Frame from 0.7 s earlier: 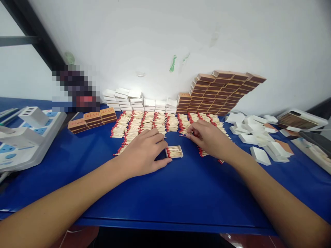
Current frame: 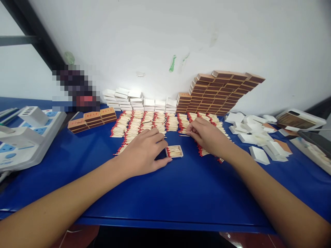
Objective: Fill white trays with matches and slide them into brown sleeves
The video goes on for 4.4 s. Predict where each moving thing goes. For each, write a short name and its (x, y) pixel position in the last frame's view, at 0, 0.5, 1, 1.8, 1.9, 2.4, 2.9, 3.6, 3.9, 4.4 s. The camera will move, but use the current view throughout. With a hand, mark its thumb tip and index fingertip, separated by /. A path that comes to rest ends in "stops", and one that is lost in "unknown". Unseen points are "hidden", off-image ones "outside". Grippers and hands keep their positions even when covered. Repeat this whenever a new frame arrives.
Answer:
red-tipped match: (185, 134) (184, 135) (174, 147) hidden hidden hidden hidden hidden hidden hidden
red-tipped match: hidden hidden hidden hidden hidden (183, 135) (183, 137) (175, 150) hidden hidden
right hand: (189, 132)/(190, 135) (186, 135)/(186, 137) (179, 145)/(180, 148) (186, 134)/(184, 135) (186, 134)/(184, 135) (185, 134)/(187, 137) (186, 135)/(187, 138) (180, 147)/(180, 151) (189, 133)/(188, 137) (187, 135)/(188, 139)

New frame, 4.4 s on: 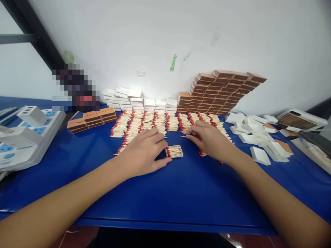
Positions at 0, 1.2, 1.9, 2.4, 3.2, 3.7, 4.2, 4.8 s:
white matchbox tray: (174, 152) (174, 151) (174, 151) (173, 151) (175, 147) (173, 144) (175, 142) (189, 124)
brown matchbox sleeve: (206, 76) (206, 76) (206, 76) (206, 76) (206, 76) (208, 71) (206, 73) (170, 123)
red-tipped match: (185, 136) (174, 147) (175, 150) hidden hidden hidden hidden hidden
left hand: (171, 158)/(166, 149) (171, 157)/(165, 149) (171, 157)/(166, 148) (171, 156)/(165, 149) (173, 139)/(170, 130) (207, 72)/(203, 67) (208, 81)/(202, 74) (173, 129)/(169, 118)
right hand: (188, 135)/(189, 139) (180, 147)/(181, 149) (183, 149)/(183, 152) (179, 150)/(177, 151) (179, 153)/(180, 146) (177, 151)/(179, 143) (179, 148)/(182, 142) (195, 129)/(192, 124)

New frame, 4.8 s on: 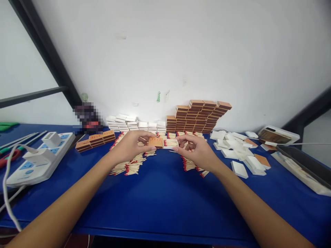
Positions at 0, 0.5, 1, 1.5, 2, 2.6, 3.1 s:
brown matchbox sleeve: (156, 143) (157, 147) (156, 148) (156, 147) (157, 148) (167, 152) (113, 143)
left hand: (157, 147)/(156, 139) (157, 153)/(159, 143) (155, 155)/(157, 144) (154, 154)/(156, 142) (155, 154)/(158, 143) (167, 162)/(169, 145) (113, 149)/(113, 140)
right hand: (173, 147)/(175, 143) (172, 153)/(174, 149) (171, 151)/(174, 148) (170, 151)/(174, 148) (169, 154)/(165, 149) (167, 156)/(170, 131) (169, 156)/(171, 131)

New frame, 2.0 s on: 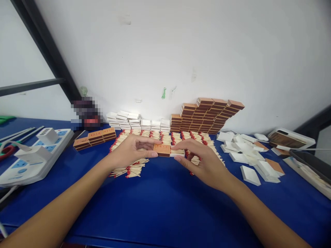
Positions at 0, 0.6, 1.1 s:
brown matchbox sleeve: (162, 149) (174, 154) (113, 143)
left hand: (160, 156)/(162, 144) (174, 166)/(176, 147) (113, 149)/(113, 138)
right hand: (177, 157)/(172, 151) (175, 160)/(177, 131) (176, 159)/(179, 131)

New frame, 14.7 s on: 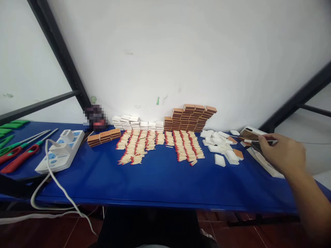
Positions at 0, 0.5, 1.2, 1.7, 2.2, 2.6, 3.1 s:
right hand: (259, 141)/(260, 141) (214, 133)/(214, 134) (177, 140)/(177, 143) (178, 141)/(179, 145) stops

